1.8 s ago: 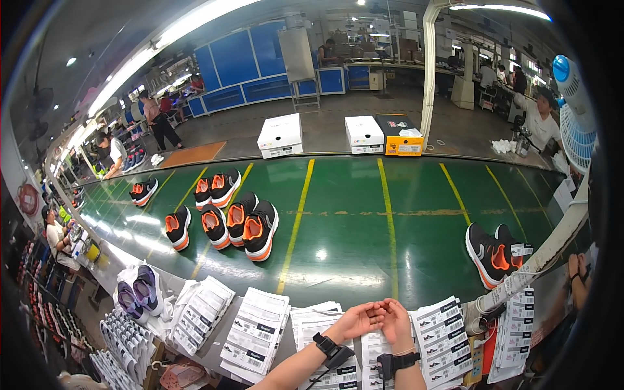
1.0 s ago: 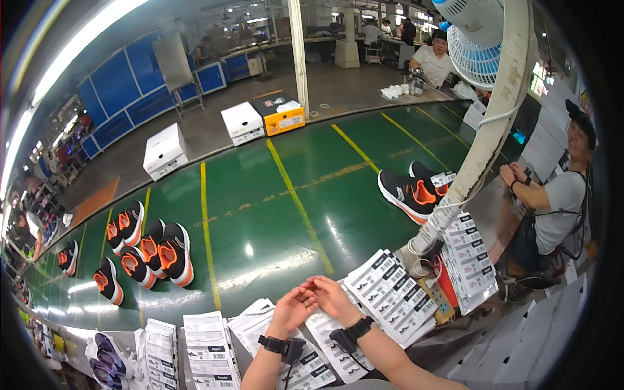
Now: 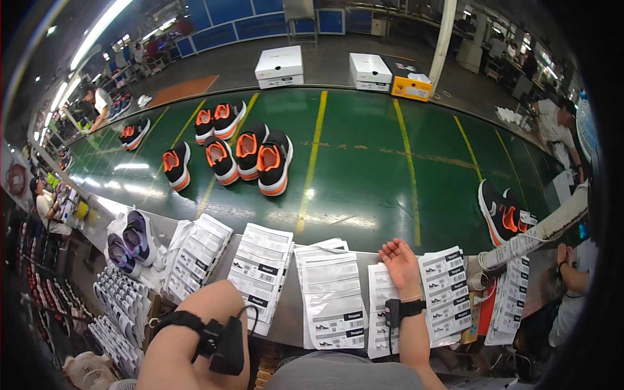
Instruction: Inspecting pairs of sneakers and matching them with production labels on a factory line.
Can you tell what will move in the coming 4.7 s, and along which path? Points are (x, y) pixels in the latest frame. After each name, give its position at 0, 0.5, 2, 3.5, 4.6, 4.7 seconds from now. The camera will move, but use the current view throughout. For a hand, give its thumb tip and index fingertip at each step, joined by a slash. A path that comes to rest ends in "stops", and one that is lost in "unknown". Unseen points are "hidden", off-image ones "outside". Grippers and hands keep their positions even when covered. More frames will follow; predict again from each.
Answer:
black and orange sneaker: (274, 163) (280, 162) (392, 297) (384, 288) (426, 275) (429, 279)
black and orange sneaker: (250, 150) (256, 143) (353, 287) (346, 277) (366, 250) (376, 252)
right hand: (401, 244)/(394, 241) (406, 245)/(400, 241) (400, 263)/(402, 258) (346, 318)/(350, 306) (437, 277)/(443, 259) (436, 267)/(440, 250)

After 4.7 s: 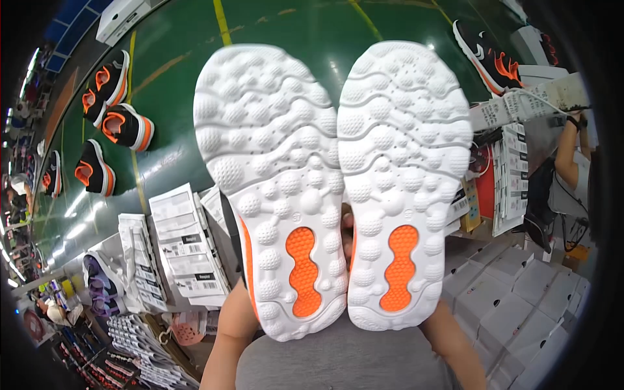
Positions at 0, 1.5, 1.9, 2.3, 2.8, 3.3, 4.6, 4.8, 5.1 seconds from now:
black and orange sneaker: (402, 185) (355, 84) stops
black and orange sneaker: (273, 190) (285, 65) stops
black and orange sneaker: (128, 127) (128, 127) (128, 127) (128, 127) (128, 127) (128, 127) (315, 241) (310, 240) (322, 255)
black and orange sneaker: (95, 168) (95, 168) (95, 168) (95, 168) (95, 168) (112, 168) (259, 234) (260, 240) (256, 256)
white barcode label: hidden (447, 237) (482, 280) (458, 69) (358, 53) stops
left hand: (290, 179)/(265, 106) (387, 217)/(409, 190) (387, 216)/(405, 183) (317, 227)/(320, 177) (128, 178)/(102, 160) (126, 154)/(113, 135) (306, 317)/(301, 298) (279, 266)/(264, 248) (270, 224)/(256, 210)
right hand: (407, 158)/(403, 123) (445, 206)/(451, 208) (459, 250)/(465, 251) (431, 63)/(432, 54) (382, 139)/(416, 105) (385, 212)/(403, 184) (339, 268)/(346, 229) (344, 263)/(344, 245) (331, 206)/(329, 194)

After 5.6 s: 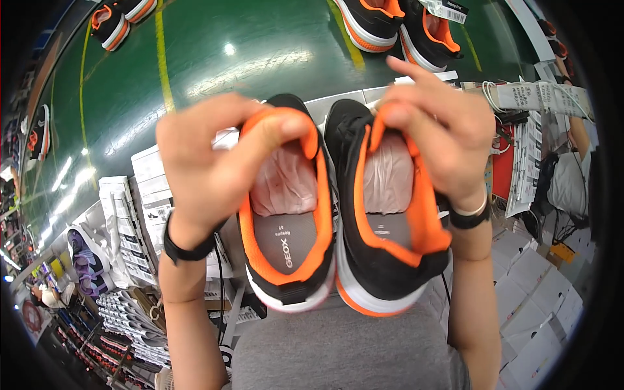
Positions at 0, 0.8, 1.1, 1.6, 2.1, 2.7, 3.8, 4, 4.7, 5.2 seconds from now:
black and orange sneaker: (385, 210) (367, 184) (394, 157) (402, 80) (358, 26) (358, 26) (360, 31) (368, 12) (377, 12) (377, 12)
black and orange sneaker: (287, 205) (289, 186) (253, 167) (261, 80) (330, 1) stops
white barcode label: hidden hidden hidden hidden (456, 174) (465, 174) outside stops
left hand: (284, 128)/(276, 122) (264, 220)/(243, 158) (240, 239)/(220, 180) (220, 101)/(219, 72) (315, 81)/(316, 42) (415, 185)/(435, 141) (331, 176)/(330, 148) (322, 146)/(331, 129) (277, 114)/(299, 99) (274, 117)/(296, 102)
right hand: (388, 119)/(382, 113) (406, 207)/(409, 146) (430, 190)/(419, 164) (440, 119)/(425, 83) (457, 144)/(464, 134) (468, 180)/(471, 181) (342, 46)/(377, 42) (344, 33)/(388, 27) (324, 68)/(317, 61) (321, 69)/(313, 64)

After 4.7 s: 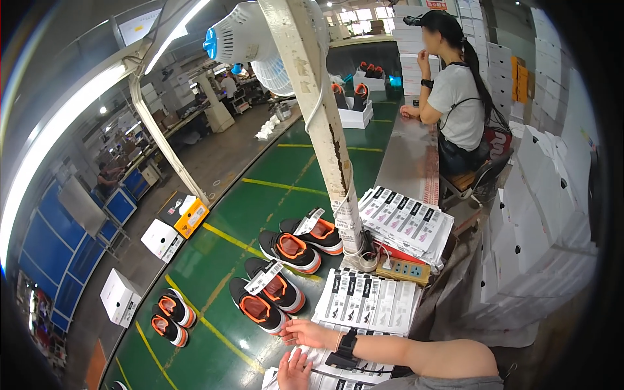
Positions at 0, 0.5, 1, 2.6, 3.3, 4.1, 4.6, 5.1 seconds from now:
left hand: (284, 362)/(290, 349) (283, 364)/(290, 351) (281, 364)/(287, 356) (282, 366)/(286, 356) (283, 367)/(287, 357) (283, 368)/(286, 358) (279, 369)/(286, 359) (201, 319)/(205, 317)
right hand: (288, 328)/(283, 328) (287, 330)/(282, 330) (287, 330)/(282, 331) (287, 333)/(281, 333) (287, 333)/(283, 334) (287, 334)/(282, 335) (286, 335)/(281, 336) (280, 338)/(277, 339)

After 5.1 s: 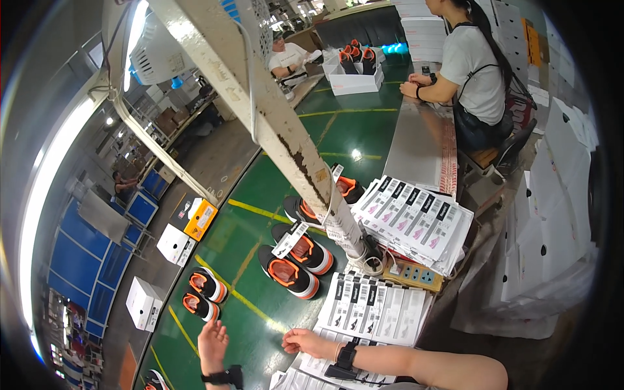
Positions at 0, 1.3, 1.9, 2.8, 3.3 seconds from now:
pair of black and orange sneakers: (204, 294) (208, 290) (210, 327) (233, 363) (235, 361)
left hand: (209, 325)/(213, 323) (219, 291)/(205, 280) (217, 342)/(204, 343) (231, 373)/(227, 378) (229, 371)/(222, 374)

